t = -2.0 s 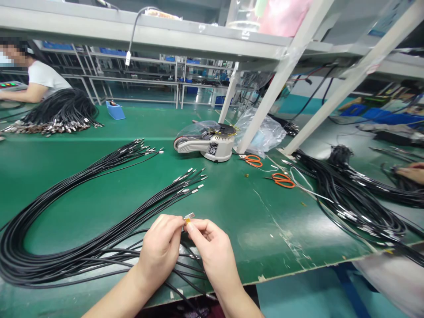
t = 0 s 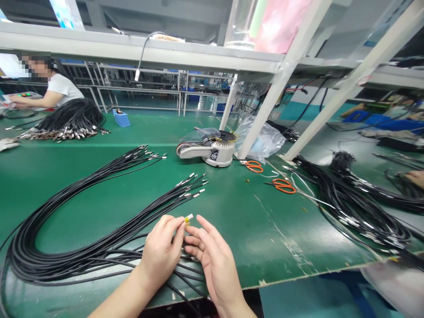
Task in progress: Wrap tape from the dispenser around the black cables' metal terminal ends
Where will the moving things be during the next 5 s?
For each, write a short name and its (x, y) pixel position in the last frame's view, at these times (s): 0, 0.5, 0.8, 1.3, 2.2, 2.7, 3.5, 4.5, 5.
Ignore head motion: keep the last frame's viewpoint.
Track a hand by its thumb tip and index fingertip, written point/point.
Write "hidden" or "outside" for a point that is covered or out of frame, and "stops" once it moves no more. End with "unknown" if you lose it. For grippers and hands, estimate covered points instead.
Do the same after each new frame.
black cable with metal terminal: (189, 216) (190, 219) (190, 220) (189, 221) (186, 229) (186, 222) (182, 227) (197, 232) (196, 233)
small piece of yellow tape: (187, 221) (189, 225) (189, 225) (188, 224) (185, 231) (185, 225) hidden hidden (196, 237)
left hand: (182, 226)/(188, 221) (183, 226)/(189, 223) (183, 226)/(189, 230) (186, 224)/(182, 236) (183, 234)/(177, 247) (183, 226)/(179, 240) (181, 230)/(174, 244) (193, 242)/(199, 233) (190, 240)/(194, 244)
right hand: (199, 227)/(195, 218) (192, 227)/(190, 231) (192, 227)/(190, 231) (191, 227)/(189, 230) (192, 228)/(190, 231) (188, 230)/(188, 229) (182, 230)/(183, 229) (204, 234)/(204, 223) (201, 230)/(206, 222)

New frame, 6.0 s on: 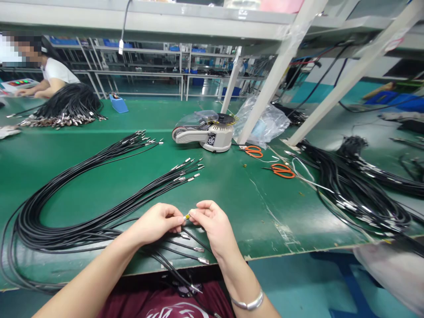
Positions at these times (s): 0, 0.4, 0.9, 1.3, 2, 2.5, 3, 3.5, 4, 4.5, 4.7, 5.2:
black cable with metal terminal: hidden hidden hidden hidden (203, 195) (201, 189) (195, 183) (194, 181) (200, 189) stops
small piece of yellow tape: hidden hidden hidden hidden hidden hidden hidden (214, 157) (201, 194) (197, 191) stops
left hand: (187, 219)/(185, 226) (191, 217)/(189, 225) (193, 238)/(197, 244) (175, 196)/(180, 195) (200, 197)/(204, 195) (195, 192)/(200, 191) (193, 187)/(193, 191) (189, 187)/(194, 183) (192, 196)/(199, 191) (189, 195)/(198, 195) (188, 195)/(200, 194) (189, 197)/(202, 192)
right hand: (191, 210)/(198, 205) (192, 211)/(199, 206) (218, 207)/(211, 209) (214, 235)/(213, 243) (228, 156)/(227, 161) (222, 121)/(219, 125) (218, 121)/(216, 123) (213, 154)/(212, 156) (200, 195)/(198, 199) (196, 191)/(196, 198) stops

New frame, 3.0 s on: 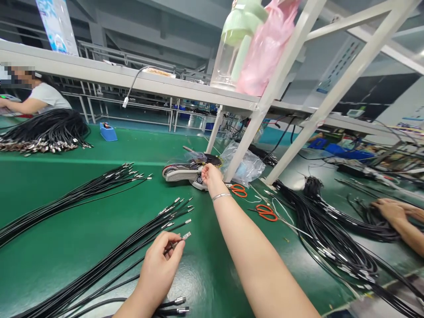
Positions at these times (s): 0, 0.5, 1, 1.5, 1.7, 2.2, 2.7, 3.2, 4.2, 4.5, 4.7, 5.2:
black cable with metal terminal: (186, 236) (185, 234) (192, 247) (192, 247) (192, 247) (193, 247) (192, 245) (189, 243) (188, 248) (189, 248) (190, 249) (191, 280)
small piece of yellow tape: hidden (205, 206) (194, 256) (190, 251) (190, 251) (193, 249) (190, 250) (187, 246) (187, 251) (187, 251) (188, 252) (190, 282)
left hand: (183, 241)/(183, 245) (180, 243)/(185, 236) (184, 256)/(191, 250) (180, 256)/(191, 258) (180, 257)/(193, 257) (180, 259)/(196, 254) (180, 252)/(187, 250) (180, 252)/(185, 250) (184, 251)/(181, 264) (185, 252)/(181, 265) (188, 253)/(184, 265) (192, 282)/(185, 297)
right hand: (206, 162)/(204, 163) (205, 203)/(204, 204) (193, 258)/(190, 262) (189, 252)/(188, 260) (190, 251)/(189, 261) (190, 251)/(190, 263) (194, 254)/(188, 250) (189, 252)/(187, 257) (190, 256)/(188, 263) (190, 254)/(188, 261) (190, 255)/(189, 263) (194, 278)/(193, 280)

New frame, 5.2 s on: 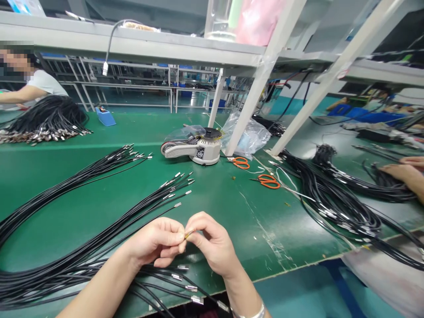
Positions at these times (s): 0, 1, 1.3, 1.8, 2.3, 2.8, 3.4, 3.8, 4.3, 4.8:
black cable with metal terminal: (187, 235) (195, 237) (197, 237) (198, 239) (200, 245) (202, 270) hidden hidden hidden hidden
small piece of yellow tape: (186, 237) (197, 237) (199, 238) (201, 239) hidden hidden hidden hidden hidden hidden
left hand: (187, 236)/(182, 248) (174, 233)/(179, 229) (189, 240)/(190, 246) (193, 240)/(193, 247) (197, 244)/(197, 254) (186, 226)/(190, 229) (181, 214)/(185, 211) (178, 214)/(183, 208) (174, 210)/(179, 206) (174, 215)/(179, 212)
right hand: (190, 233)/(188, 235) (202, 231)/(201, 237) (203, 232)/(203, 239) (203, 234)/(204, 242) (204, 239)/(205, 247) (210, 272)/(213, 282) (210, 146)/(207, 148) (202, 133)/(200, 136) (189, 172)/(189, 177) (179, 214)/(180, 220)

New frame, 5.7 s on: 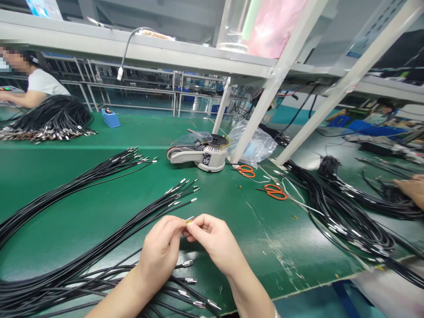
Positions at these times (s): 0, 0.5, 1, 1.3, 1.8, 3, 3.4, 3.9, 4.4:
black cable with metal terminal: (189, 219) (190, 219) (189, 217) (190, 219) (187, 215) (189, 224) (191, 249) (199, 245) (203, 278)
small piece of yellow tape: (187, 223) (188, 221) (189, 222) (189, 223) (186, 218) (186, 226) (187, 251) (196, 265) (204, 278)
left hand: (180, 226)/(189, 231) (179, 227)/(191, 227) (178, 226)/(189, 218) (181, 224)/(187, 223) (179, 222)/(184, 221) (186, 225)/(184, 238) (189, 249)/(182, 264) (199, 246)/(199, 255) (196, 266)/(203, 273)
right hand: (186, 224)/(189, 231) (185, 224)/(188, 230) (185, 222)/(185, 227) (187, 224)/(186, 227) (189, 221)/(189, 225) (188, 227)/(188, 234) (191, 247)/(189, 251) (201, 242)/(204, 251) (209, 270)/(213, 285)

